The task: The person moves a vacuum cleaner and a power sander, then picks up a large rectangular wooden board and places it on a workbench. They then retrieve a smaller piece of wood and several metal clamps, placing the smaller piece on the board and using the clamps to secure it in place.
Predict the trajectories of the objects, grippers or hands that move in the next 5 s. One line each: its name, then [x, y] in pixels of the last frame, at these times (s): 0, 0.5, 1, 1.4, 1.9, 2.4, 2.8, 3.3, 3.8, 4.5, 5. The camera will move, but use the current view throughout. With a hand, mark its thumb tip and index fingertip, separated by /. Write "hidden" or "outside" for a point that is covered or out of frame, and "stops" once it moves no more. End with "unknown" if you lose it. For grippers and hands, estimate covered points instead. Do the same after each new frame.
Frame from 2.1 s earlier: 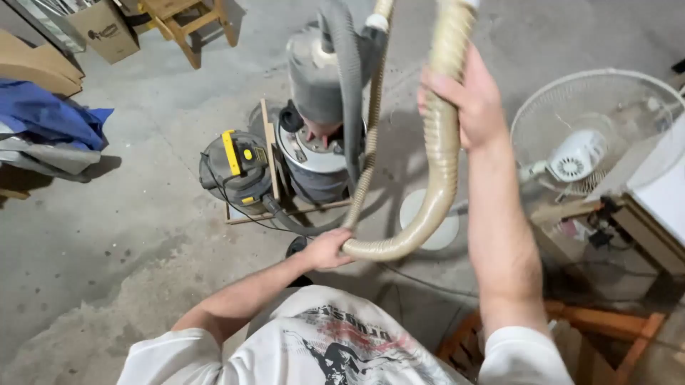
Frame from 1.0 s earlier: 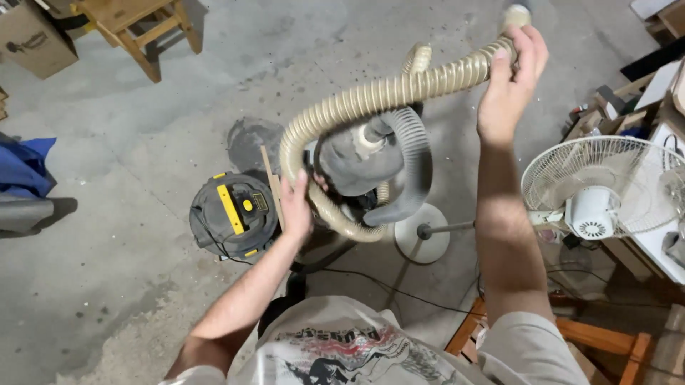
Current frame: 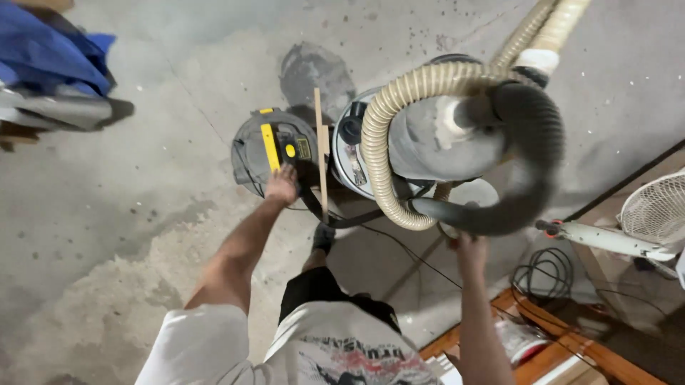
left hand: [297, 182]/[296, 170] [293, 164]/[293, 144] [357, 253]/[346, 256] outside/[509, 377] outside outside outside outside outside outside outside
right hand: [459, 229]/[459, 225] [387, 292]/[392, 291] [419, 299]/[417, 319] outside/[521, 379] outside outside outside outside outside outside outside

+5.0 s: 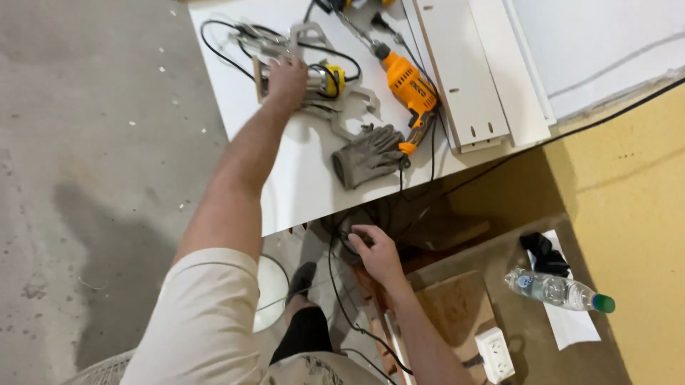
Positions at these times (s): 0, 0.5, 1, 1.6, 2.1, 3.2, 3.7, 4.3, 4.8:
yellow and silver trim router: [305, 80] [283, 79] [348, 114] [385, 178] [394, 154] [577, 299] [593, 343] outside outside
metal locking C-clamp: [287, 41] [287, 41] [287, 41] [305, 81] [291, 75] [242, 66] [239, 77] stops
left hand: [298, 84]/[305, 63] [308, 91]/[303, 76] [325, 75]/[333, 68] [293, 99]/[291, 81] [272, 74]/[283, 62] [255, 81]/[228, 74] [293, 93]/[270, 97] [418, 156]/[410, 159] outside
right hand: [352, 235]/[352, 228] [301, 131]/[328, 80] [332, 141]/[343, 136] [347, 180]/[366, 170] [353, 157]/[369, 144] [510, 294]/[543, 255] [520, 333]/[548, 292] outside outside

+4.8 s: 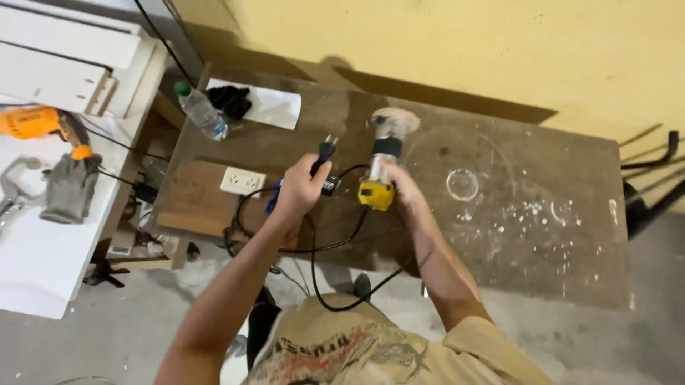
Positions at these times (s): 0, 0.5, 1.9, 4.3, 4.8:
yellow and silver trim router: [385, 158] [367, 158] [376, 166] stops
left hand: [325, 162]/[323, 163] [322, 180]/[312, 171] [426, 369]/[375, 368] unknown
right hand: [375, 162]/[369, 164] [351, 164]/[360, 169] [380, 344]/[353, 383] outside outside

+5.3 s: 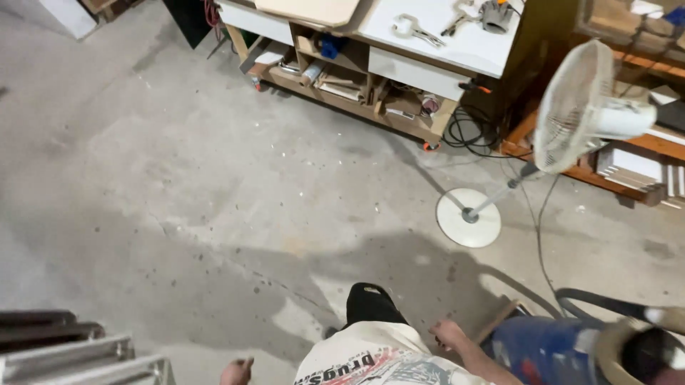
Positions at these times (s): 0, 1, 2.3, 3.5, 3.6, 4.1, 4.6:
large pale wooden board with rounded corners: [305, 9] [305, 9] outside [272, 311] [286, 358] outside outside
left hand: [254, 354]/[252, 370] [231, 59]/[231, 68] outside [324, 232]/[329, 232] [347, 275]/[351, 272] outside outside
right hand: [432, 330]/[435, 338] [331, 41]/[334, 50] outside/[330, 8] [172, 289]/[171, 295] [179, 335]/[176, 340] outside outside

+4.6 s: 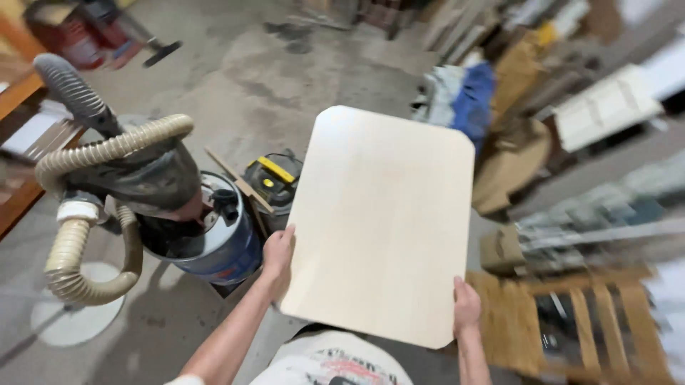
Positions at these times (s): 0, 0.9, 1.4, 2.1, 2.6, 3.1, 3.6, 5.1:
large pale wooden board with rounded corners: [380, 222] [300, 21] outside outside outside outside outside outside
left hand: [291, 226]/[293, 241] [262, 66]/[273, 80] [172, 18]/[178, 46] outside outside outside outside outside
right hand: [458, 279]/[447, 288] [354, 17]/[351, 30] outside outside outside outside outside outside

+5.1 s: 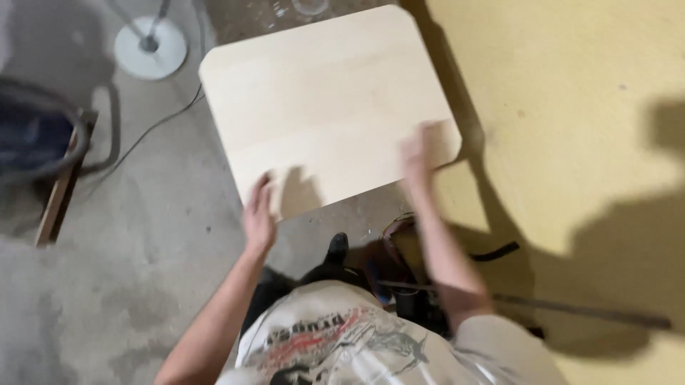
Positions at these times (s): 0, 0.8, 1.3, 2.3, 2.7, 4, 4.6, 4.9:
left hand: [265, 188]/[265, 175] [239, 159]/[233, 146] [312, 151]/[303, 127] [440, 121]/[459, 134] [323, 145]/[321, 128] [430, 226]/[443, 194] [328, 232]/[329, 229] [185, 245]/[198, 243]
right hand: [406, 136]/[430, 127] [453, 88]/[486, 85] [373, 151]/[375, 133] [478, 157]/[481, 145] [317, 147]/[319, 132] [459, 187]/[431, 178] [363, 145]/[394, 115] [204, 249]/[191, 223]

